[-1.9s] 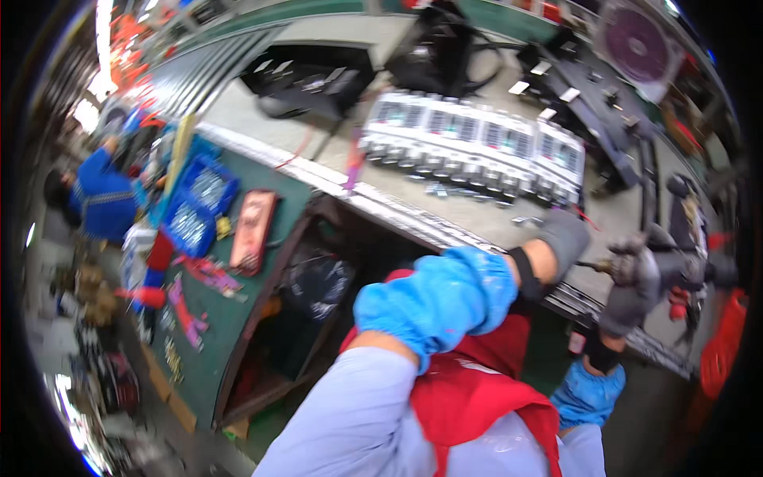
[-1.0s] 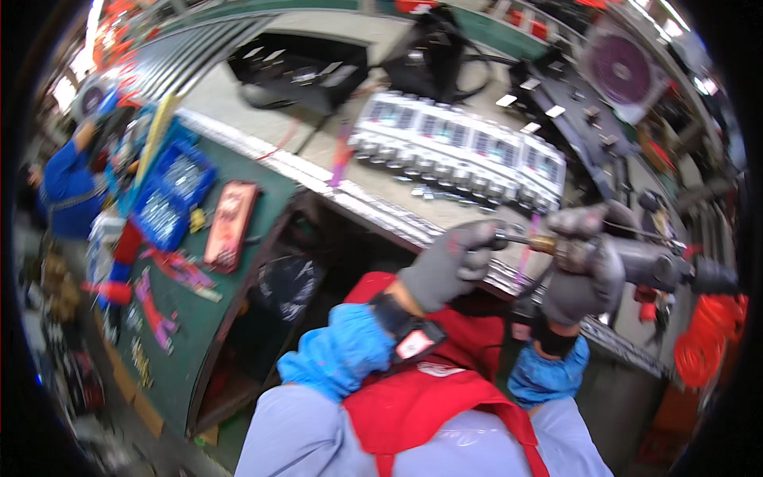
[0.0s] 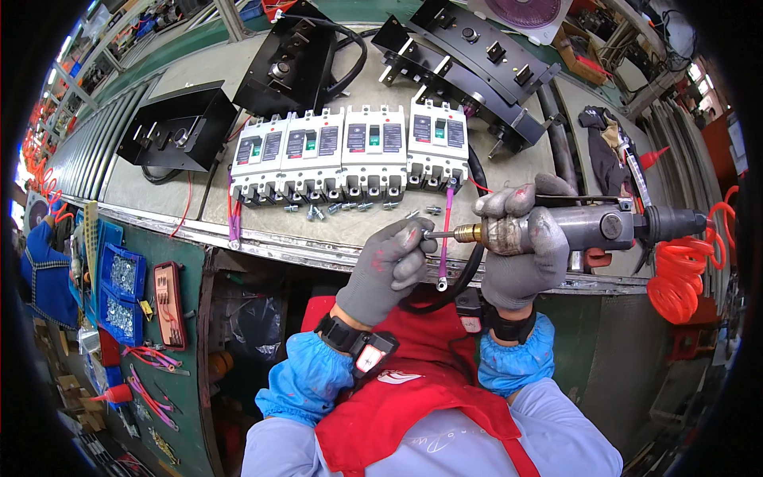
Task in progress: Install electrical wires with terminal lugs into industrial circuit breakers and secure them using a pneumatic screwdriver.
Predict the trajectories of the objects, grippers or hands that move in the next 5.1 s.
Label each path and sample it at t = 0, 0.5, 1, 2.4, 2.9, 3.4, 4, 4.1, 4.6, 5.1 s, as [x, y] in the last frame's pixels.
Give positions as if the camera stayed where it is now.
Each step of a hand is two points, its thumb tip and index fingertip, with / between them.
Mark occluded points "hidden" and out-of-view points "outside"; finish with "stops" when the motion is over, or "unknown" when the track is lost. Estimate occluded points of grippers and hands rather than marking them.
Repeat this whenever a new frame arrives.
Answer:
gray pneumatic screwdriver: [578, 228] [569, 217] [579, 197] [542, 141] [590, 165] [591, 170] [569, 164] [573, 168] [588, 184] [600, 182]
red wire with purple-sleeved ring lugs: hidden hidden hidden [144, 379] [266, 313] [421, 262] [416, 261] [411, 261] [395, 246] [426, 244]
small silver terminal screw: [426, 235] [429, 230] [463, 204] hidden [444, 178] [445, 202] [434, 199] [433, 199] [453, 208] [468, 193]
left hand: [413, 228]/[429, 230] [423, 221]/[430, 225] [438, 221]/[440, 212] [147, 382]/[141, 386] [255, 304]/[271, 297] [420, 260]/[428, 265] [415, 253]/[423, 258] [409, 248]/[420, 250] [389, 231]/[401, 222] [419, 273]/[438, 263]
right hand: [540, 225]/[550, 172] [541, 210]/[542, 172] [577, 189]/[563, 177] [550, 147]/[533, 138] [585, 152]/[566, 131] [567, 155]/[548, 143] [551, 151]/[534, 128] [563, 155]/[544, 131] [587, 174]/[565, 139] [594, 169]/[580, 138]

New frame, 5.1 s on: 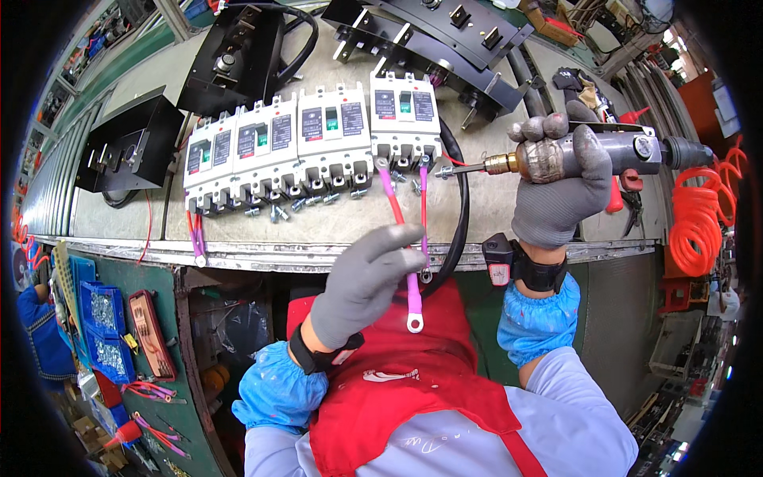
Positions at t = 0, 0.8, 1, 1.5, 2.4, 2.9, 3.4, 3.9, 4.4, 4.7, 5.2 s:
gray pneumatic screwdriver: [596, 153] [522, 103] [509, 101] [505, 95] [491, 92] [488, 85] [450, 71] [468, 74] [462, 60] [490, 62] [521, 81]
red wire with purple-sleeved ring lugs: [403, 236] [411, 223] [411, 223] [412, 224] [412, 223] [411, 224] [413, 227] [409, 229] [408, 228] [409, 233] [412, 235]
small silver terminal screw: [445, 173] [401, 155] [397, 156] [393, 156] [391, 156] [392, 157] [396, 158] [402, 158] [401, 159] [399, 163] [403, 165]
left hand: [400, 268]/[420, 256] [412, 255]/[422, 243] [411, 255]/[421, 243] [411, 257]/[423, 243] [410, 257]/[423, 242] [409, 257]/[422, 243] [422, 242]/[413, 215] [411, 235]/[408, 215] [412, 210]/[417, 200] [412, 215]/[416, 202] [415, 219]/[415, 201]
right hand: [588, 139]/[569, 103] [467, 100]/[478, 74] [450, 107]/[458, 75] [441, 103]/[451, 68] [419, 108]/[428, 84] [416, 105]/[428, 74] [397, 114]/[394, 75] [408, 104]/[416, 73] [405, 93]/[411, 70] [428, 85]/[434, 67] [458, 92]/[453, 77]

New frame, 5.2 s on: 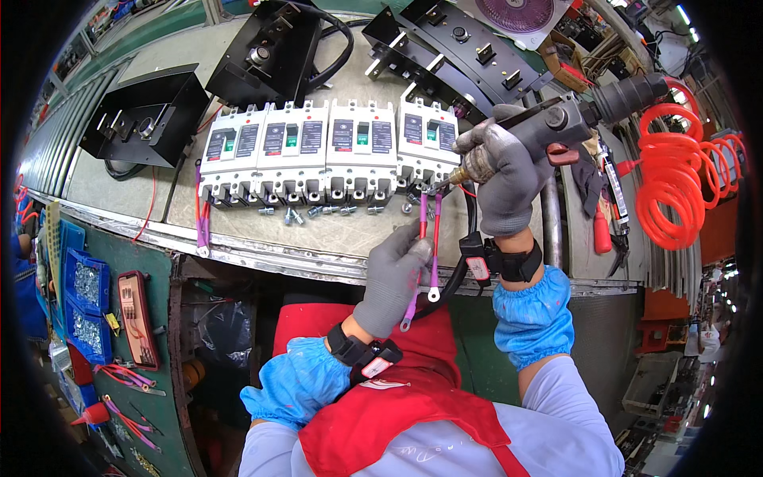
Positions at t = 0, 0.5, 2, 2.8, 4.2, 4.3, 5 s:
gray pneumatic screwdriver: [545, 129] [539, 139] [559, 140] [562, 173] [574, 259] [575, 260] [590, 276]
small silver terminal screw: [428, 188] [425, 185] [426, 184] [445, 187] hidden hidden hidden
left hand: [427, 240]/[427, 223] [426, 238]/[428, 224] [422, 242]/[423, 227] [424, 250]/[427, 235] [441, 262]/[440, 244] [440, 264]/[441, 245] [427, 260]/[410, 244]
right hand: [489, 131]/[485, 115] [481, 139]/[491, 117] [500, 132]/[500, 110] [485, 169]/[501, 129] [528, 257]/[537, 216] [530, 259]/[540, 218] [557, 272]/[566, 237]

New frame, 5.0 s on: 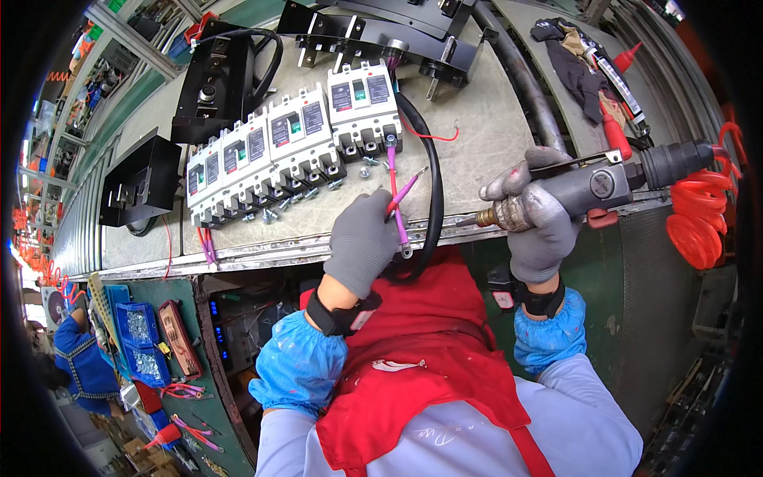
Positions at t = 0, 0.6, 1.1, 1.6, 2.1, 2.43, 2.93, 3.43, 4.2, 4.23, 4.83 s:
gray pneumatic screwdriver: [582, 191] [577, 197] [537, 209] [502, 213] [503, 154] [511, 135] [519, 128] [528, 129] [521, 127] [520, 127] [505, 120]
red wire with purple-sleeved ring lugs: [386, 215] [341, 242] [347, 255] [349, 265] [347, 255] [344, 238] [370, 228] [337, 218] [285, 220] [285, 220] [276, 219]
small silver terminal screw: hidden [367, 211] [364, 225] [361, 228] [349, 214] [379, 190] [390, 174] [405, 167] [393, 186] [392, 186] [373, 195]
left hand: [405, 218]/[385, 207] [346, 207]/[363, 207] [349, 215]/[364, 219] [350, 219]/[356, 234] [338, 217]/[365, 211] [358, 217]/[363, 191] [379, 217]/[379, 196] [324, 210]/[332, 191] [256, 214]/[260, 196] [256, 214]/[259, 197] [253, 220]/[251, 206]
right hand: [531, 196]/[535, 148] [540, 218]/[513, 111] [498, 236]/[469, 115] [463, 236]/[437, 122] [490, 141]/[466, 106] [512, 116]/[490, 103] [507, 112]/[490, 108] [526, 108]/[508, 102] [521, 107]/[499, 96] [520, 107]/[498, 96] [491, 107]/[476, 97]

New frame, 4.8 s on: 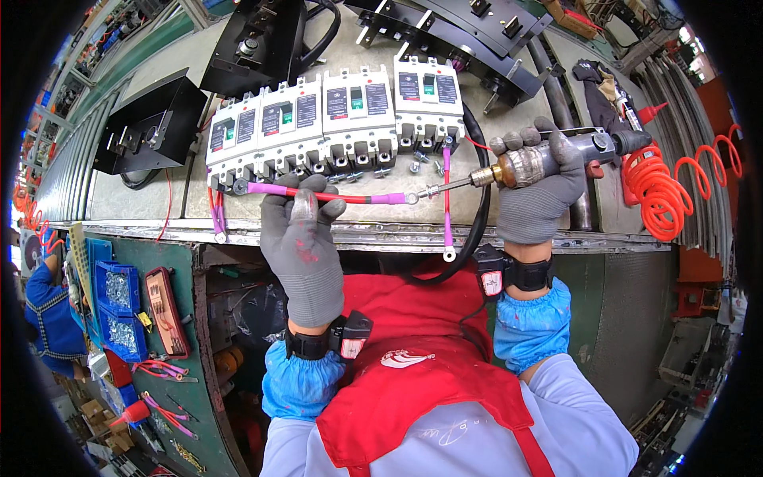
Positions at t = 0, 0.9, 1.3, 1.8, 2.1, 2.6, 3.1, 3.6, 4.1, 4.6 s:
gray pneumatic screwdriver: [566, 153] [554, 92] [517, 84] [495, 70] [508, 65] [498, 51] [477, 45] [485, 44] [476, 42] [475, 46]
red wire with purple-sleeved ring lugs: [327, 197] [425, 201] [429, 203] [433, 207] [440, 210] [433, 211] [434, 208] [436, 208] [437, 207] [438, 202]
small silver terminal screw: [427, 192] [430, 140] [427, 138] [430, 137] [428, 141] [425, 141] [426, 141] [426, 142] [428, 142] hidden
left hand: [301, 192]/[297, 177] [427, 227]/[422, 217] [431, 224]/[428, 219] [431, 238]/[433, 218] [426, 212]/[420, 196] [434, 210]/[431, 198] [435, 200]/[444, 208] [438, 201]/[443, 195] [437, 202]/[443, 198] [440, 201]/[446, 202]
right hand: [559, 139]/[545, 124] [495, 86]/[503, 68] [450, 92]/[463, 60] [436, 80]/[452, 51] [444, 84]/[449, 62] [442, 71]/[443, 72] [427, 75]/[427, 56] [433, 70]/[431, 51] [427, 73]/[426, 56] [436, 78]/[435, 61]

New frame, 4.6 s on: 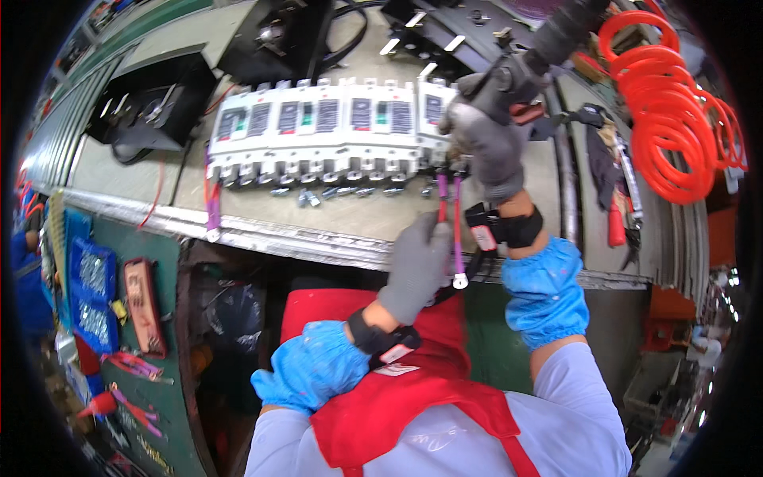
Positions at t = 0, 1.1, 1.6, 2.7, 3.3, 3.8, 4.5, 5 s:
gray pneumatic screwdriver: [510, 86] [512, 100] [507, 87] [600, 191] [554, 178] [499, 175] [555, 183] [582, 216]
red wire with purple-sleeved ring lugs: [441, 227] [459, 214] [443, 229] [441, 236] [441, 233] [448, 218] [445, 234] [445, 234]
left hand: [444, 226]/[447, 228] [457, 202]/[448, 194] [449, 207]/[449, 217] [454, 259]/[457, 258] [455, 257]/[454, 256] [460, 250]/[456, 249] [421, 241]/[416, 231] [416, 237]/[414, 217]
right hand: [467, 108]/[468, 92] [482, 98]/[478, 85] [450, 109]/[456, 109] [590, 190]/[563, 175] [540, 197]/[519, 189] [497, 144]/[476, 149] [555, 174]/[527, 157] [563, 223]/[542, 187]

